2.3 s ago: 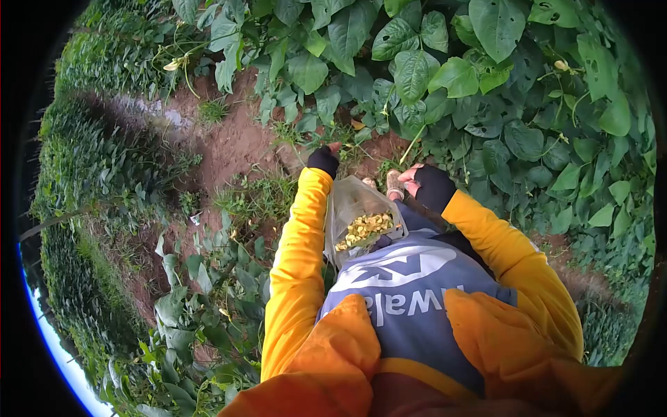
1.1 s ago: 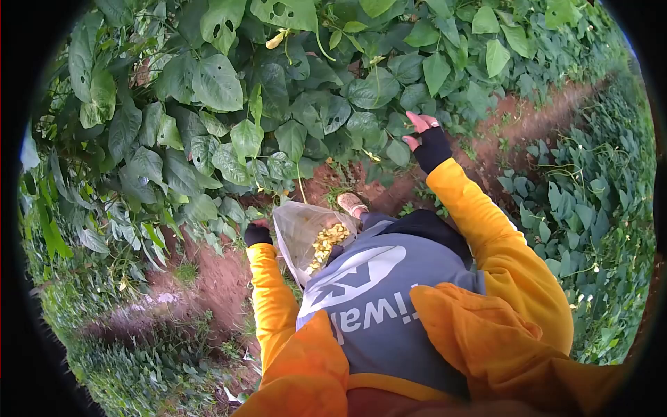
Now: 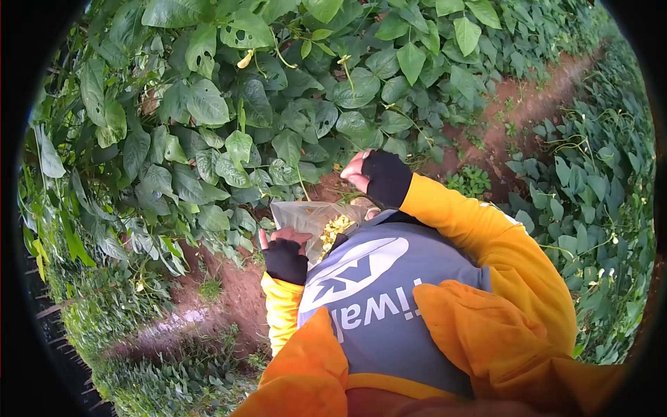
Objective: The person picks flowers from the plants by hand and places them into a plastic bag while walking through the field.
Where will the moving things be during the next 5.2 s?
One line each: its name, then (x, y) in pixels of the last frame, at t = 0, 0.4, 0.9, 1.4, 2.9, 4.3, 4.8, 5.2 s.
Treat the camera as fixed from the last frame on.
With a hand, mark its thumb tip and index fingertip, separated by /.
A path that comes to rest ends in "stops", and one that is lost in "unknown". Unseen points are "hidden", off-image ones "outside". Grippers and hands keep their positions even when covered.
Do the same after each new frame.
clear plastic bag of yellow flowers: (316, 227) (314, 226) (312, 223) (309, 217) (225, 299) (182, 314) (185, 315) (180, 306)
left hand: (305, 246)/(309, 238) (304, 236)/(303, 225) (302, 233)/(302, 222) (300, 225)/(298, 215) (124, 279)/(118, 270) (159, 305)/(161, 300) (143, 302)/(140, 298) (137, 288)/(132, 278)
right hand: (358, 179)/(351, 177) (393, 125)/(390, 109) (390, 118)/(387, 111) (402, 114)/(394, 108) (214, 295)/(210, 299) (170, 296)/(166, 298) (183, 303)/(179, 307) (183, 304)/(177, 309)

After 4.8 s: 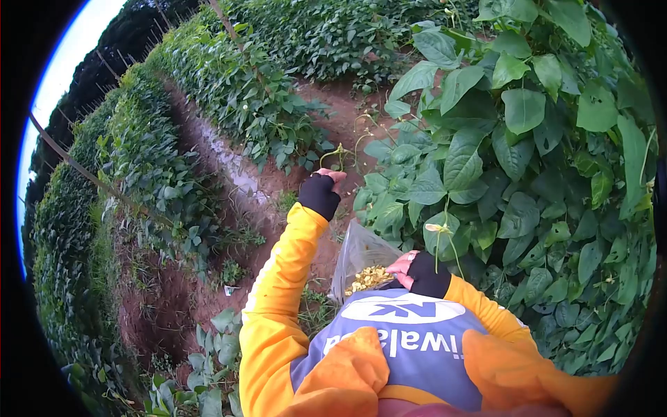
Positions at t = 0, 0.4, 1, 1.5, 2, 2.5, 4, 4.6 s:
clear plastic bag of yellow flowers: (364, 267) (374, 257) (334, 209) (336, 215) (366, 242) (376, 261) stops
left hand: (340, 186)/(344, 179) (329, 154)/(337, 143) (349, 155)/(353, 153) (329, 168)/(332, 166) (356, 242)/(362, 242) (374, 99)/(380, 93) (481, 33)/(482, 24) (433, 243)/(439, 245)
right hand: (400, 275)/(392, 270) (392, 271)/(383, 265) (343, 231)/(339, 225) (351, 233)/(351, 225) (399, 275)/(402, 268) (435, 312)/(437, 307) (391, 316)/(400, 313) (406, 350)/(416, 347)

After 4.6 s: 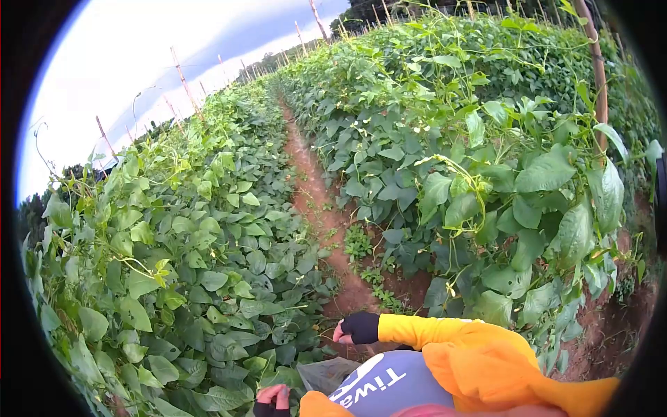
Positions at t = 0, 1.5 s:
clear plastic bag of yellow flowers: (326, 374) (338, 366)
left hand: (284, 389)/(282, 386) (340, 379)/(339, 381)
right hand: (343, 341)/(337, 339) (379, 319)/(374, 316)

